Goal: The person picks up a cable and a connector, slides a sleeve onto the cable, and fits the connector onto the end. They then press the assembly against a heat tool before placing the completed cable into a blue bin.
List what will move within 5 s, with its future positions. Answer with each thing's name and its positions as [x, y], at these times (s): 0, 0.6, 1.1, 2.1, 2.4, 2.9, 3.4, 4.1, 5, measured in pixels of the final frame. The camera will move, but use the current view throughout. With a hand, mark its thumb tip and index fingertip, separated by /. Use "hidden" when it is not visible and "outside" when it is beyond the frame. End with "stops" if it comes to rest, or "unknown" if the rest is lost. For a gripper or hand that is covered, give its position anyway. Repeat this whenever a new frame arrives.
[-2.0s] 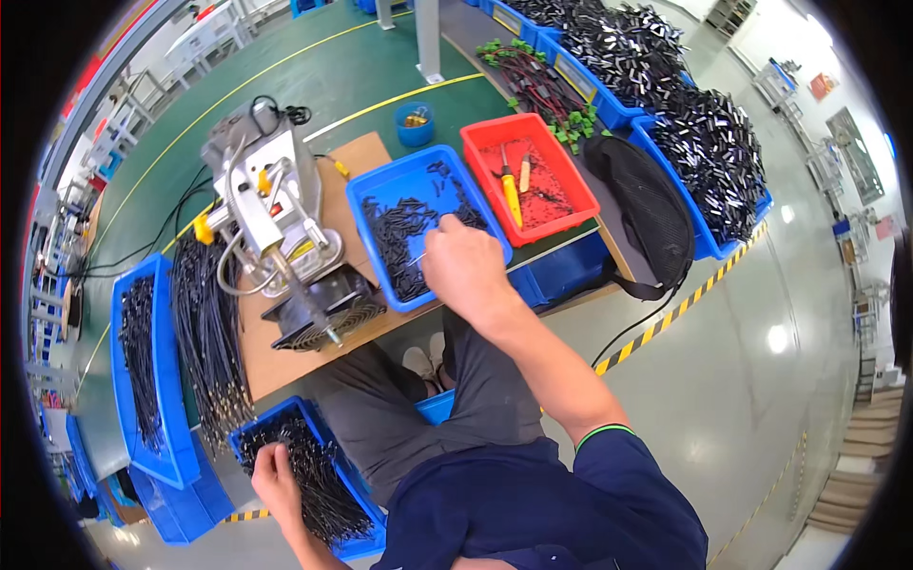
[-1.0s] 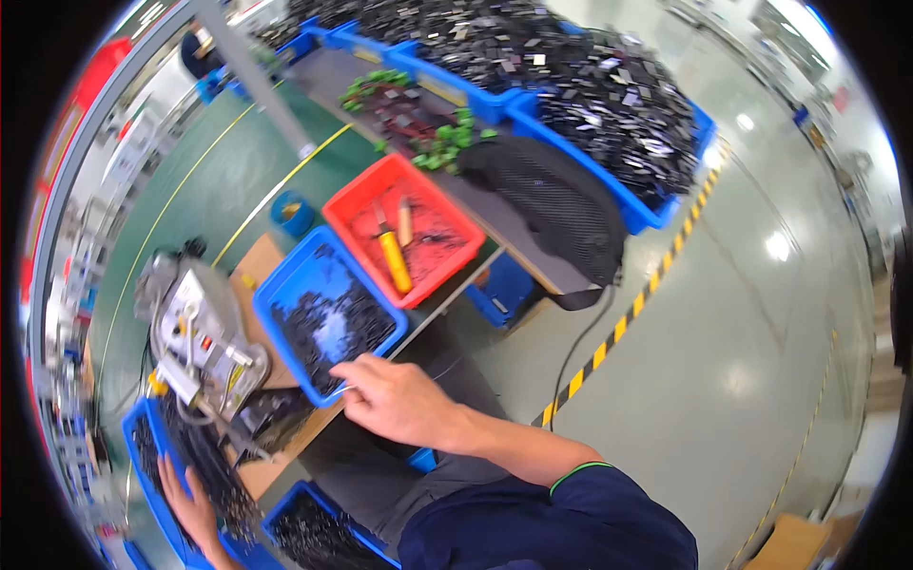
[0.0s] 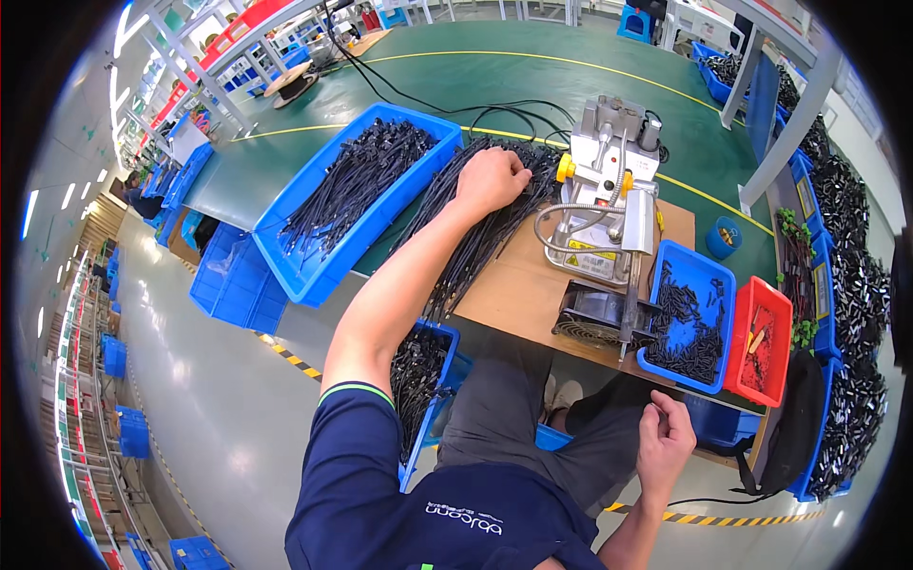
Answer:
black cable with connector: hidden [449, 278] [577, 426] [607, 432] [609, 431] [607, 419] [596, 409] [591, 411] [589, 396]
small black sleeve: hidden hidden hidden [614, 432] [614, 427] [615, 418] [615, 409] hidden hidden
short thin solder wire: hidden hidden hidden [637, 435] hidden hidden hidden hidden [615, 406]
left hand: [524, 173]/[511, 173] [449, 244]/[483, 241] [559, 428]/[563, 430] [597, 437]/[596, 437] [598, 430]/[595, 432] [591, 410]/[592, 419] [598, 420]/[608, 396] [597, 418]/[593, 414] [590, 401]/[590, 396]
right hand: [647, 411]/[653, 395] [634, 417]/[638, 404] [622, 431]/[626, 415] [616, 438]/[622, 427] [684, 422]/[689, 418] [682, 415]/[681, 405] [620, 427]/[626, 415] [613, 425]/[619, 410] [609, 410]/[622, 411]

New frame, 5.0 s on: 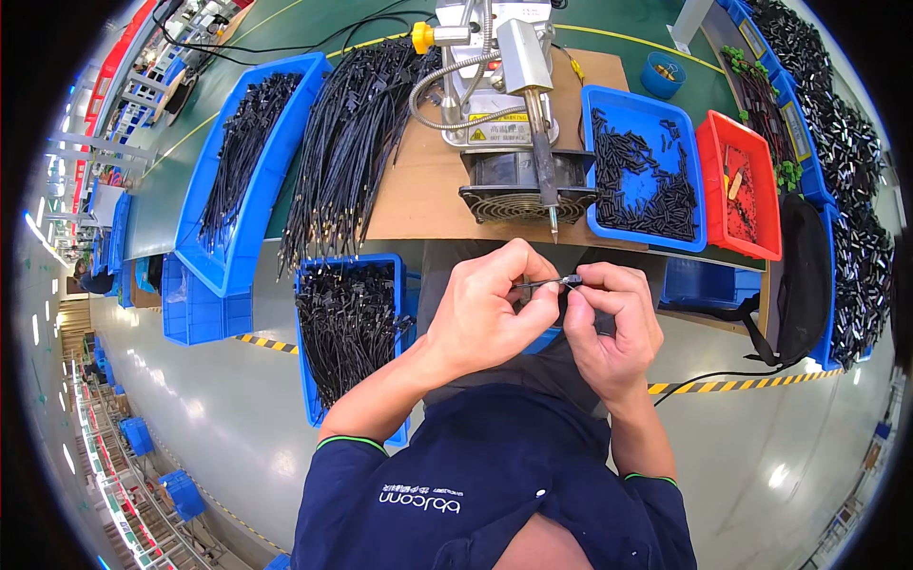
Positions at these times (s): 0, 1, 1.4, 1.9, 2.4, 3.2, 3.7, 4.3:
black cable with connector: [536, 284] [534, 260] [532, 245] [532, 242] [531, 242] [527, 261] [527, 292] [385, 329]
short thin solder wire: [573, 288] [561, 266] [559, 251] [559, 249] [558, 247] [554, 270] hidden hidden
left hand: [540, 289]/[538, 283] [534, 264]/[528, 262] [530, 251]/[523, 249] [536, 252]/[524, 245] [530, 249]/[523, 246] [531, 266]/[525, 266] [541, 302]/[536, 302] [384, 291]/[380, 292]
right hand: [568, 295]/[583, 293] [560, 270]/[576, 274] [558, 258]/[576, 260] [557, 259]/[575, 259] [556, 254]/[573, 255] [552, 276]/[569, 277] [572, 305]/[572, 289] [655, 163]/[661, 160]

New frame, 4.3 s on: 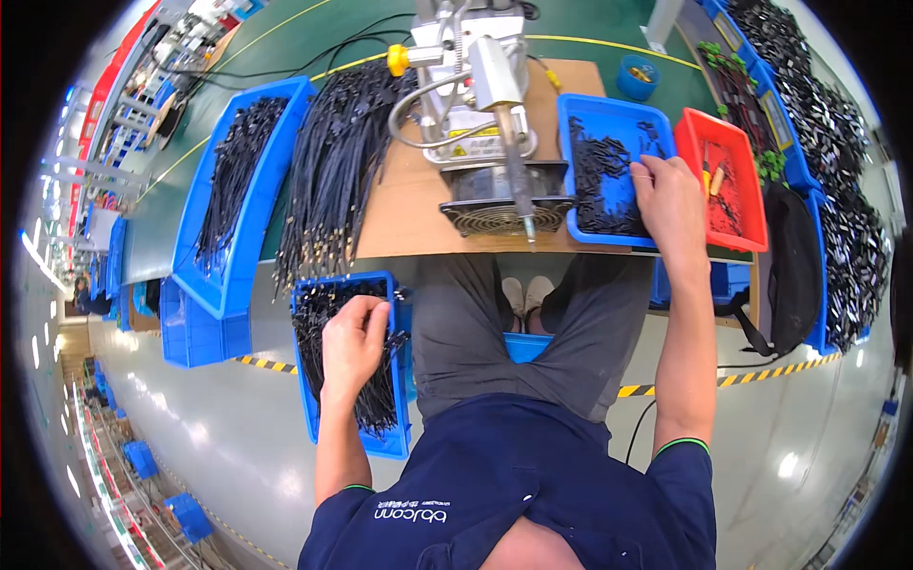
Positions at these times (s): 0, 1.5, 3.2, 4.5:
left hand: [380, 305]/[376, 307] [390, 345]/[393, 333] [363, 134]/[350, 134] [334, 108]/[323, 124]
right hand: [637, 166]/[644, 162] [672, 255]/[673, 237] [648, 306]/[648, 290] [628, 308]/[629, 293]

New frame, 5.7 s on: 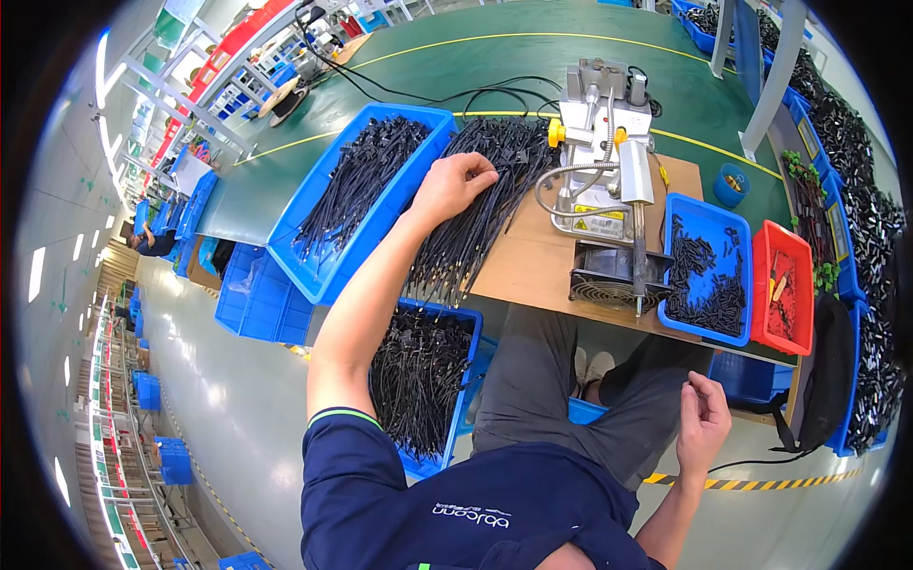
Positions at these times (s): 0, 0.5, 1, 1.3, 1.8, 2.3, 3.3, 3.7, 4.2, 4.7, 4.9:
black cable with connector: hidden [466, 202] [477, 265] [592, 375] [623, 390] [632, 389] [641, 394] [629, 384] [618, 384] [610, 373] [607, 368]
left hand: [491, 179]/[485, 175] [485, 169]/[482, 160] [493, 252]/[494, 209] [570, 388]/[577, 380] [607, 397]/[606, 396] [617, 399]/[619, 392] [627, 395]/[628, 393] [629, 391]/[633, 376] [626, 392]/[623, 385] [613, 379]/[612, 374] [609, 373]/[609, 366]
right hand: [684, 391]/[688, 377] [682, 391]/[686, 378] [658, 392]/[660, 381] [633, 389]/[640, 375] [649, 392]/[648, 375] [641, 397]/[649, 378] [652, 408]/[663, 386] [643, 400]/[650, 385] [640, 398]/[647, 383] [663, 391]/[665, 382] [648, 387]/[653, 386]

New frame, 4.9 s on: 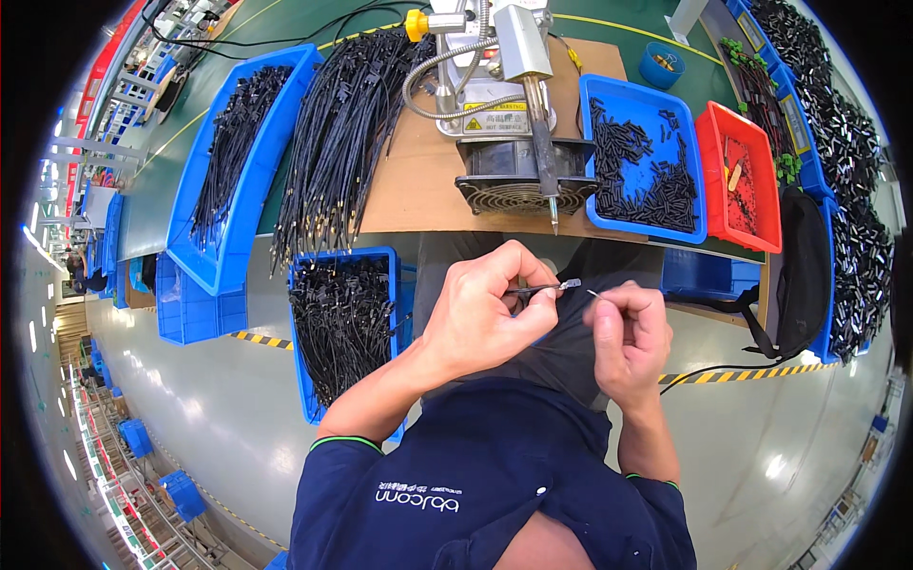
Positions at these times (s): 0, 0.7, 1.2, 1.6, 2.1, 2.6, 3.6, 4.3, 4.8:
black cable with connector: [534, 289] [534, 272] [531, 243] [528, 236] [529, 234] [528, 234] [526, 285] [339, 328] hidden
short thin solder wire: [592, 292] [565, 275] [563, 248] [561, 241] [561, 241] [559, 243] hidden hidden hidden
left hand: [538, 295]/[536, 286] [536, 278]/[531, 268] [531, 250]/[524, 243] [530, 243]/[520, 236] [530, 243]/[521, 234] [530, 244]/[520, 237] [540, 296]/[535, 291] [333, 304]/[328, 305] [263, 253]/[261, 246]
right hand: [592, 304]/[597, 301] [565, 284]/[578, 284] [562, 258]/[576, 261] [560, 253]/[574, 256] [559, 250]/[573, 253] [557, 253]/[573, 256] [580, 293]/[577, 278] [652, 191]/[657, 194] [686, 193]/[687, 194]

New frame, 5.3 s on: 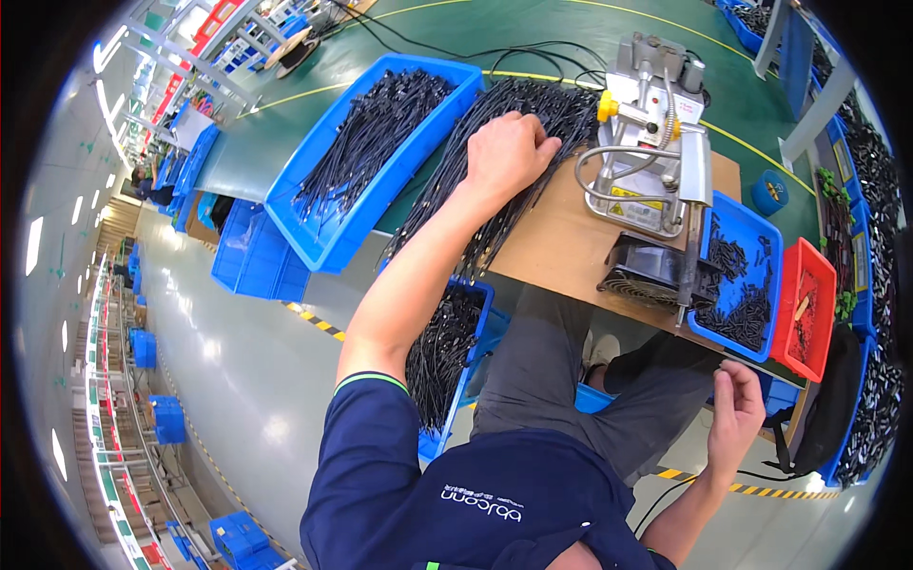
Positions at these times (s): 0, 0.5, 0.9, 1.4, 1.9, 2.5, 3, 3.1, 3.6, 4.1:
black cable with connector: hidden hidden [488, 167] [484, 156] [613, 384] [652, 395] [654, 392] [654, 391] [653, 399] [649, 385]
small black sleeve: hidden hidden hidden hidden [646, 389] [670, 399] [669, 394] [668, 393] [665, 399] hidden
left hand: [548, 145]/[532, 142] [516, 111]/[515, 117] [505, 129]/[503, 126] [504, 107]/[508, 116] [585, 385]/[580, 385] [633, 398]/[629, 398] [637, 394]/[632, 395] [637, 393]/[631, 395] [638, 391]/[635, 398] [648, 398]/[657, 376]
right hand: [718, 377]/[720, 366] [702, 390]/[705, 381] [697, 396]/[701, 386] [698, 402]/[701, 393] [652, 394]/[660, 381] [676, 405]/[682, 388] [674, 405]/[682, 386] [673, 404]/[681, 385] [652, 410]/[672, 384] [660, 403]/[674, 388]

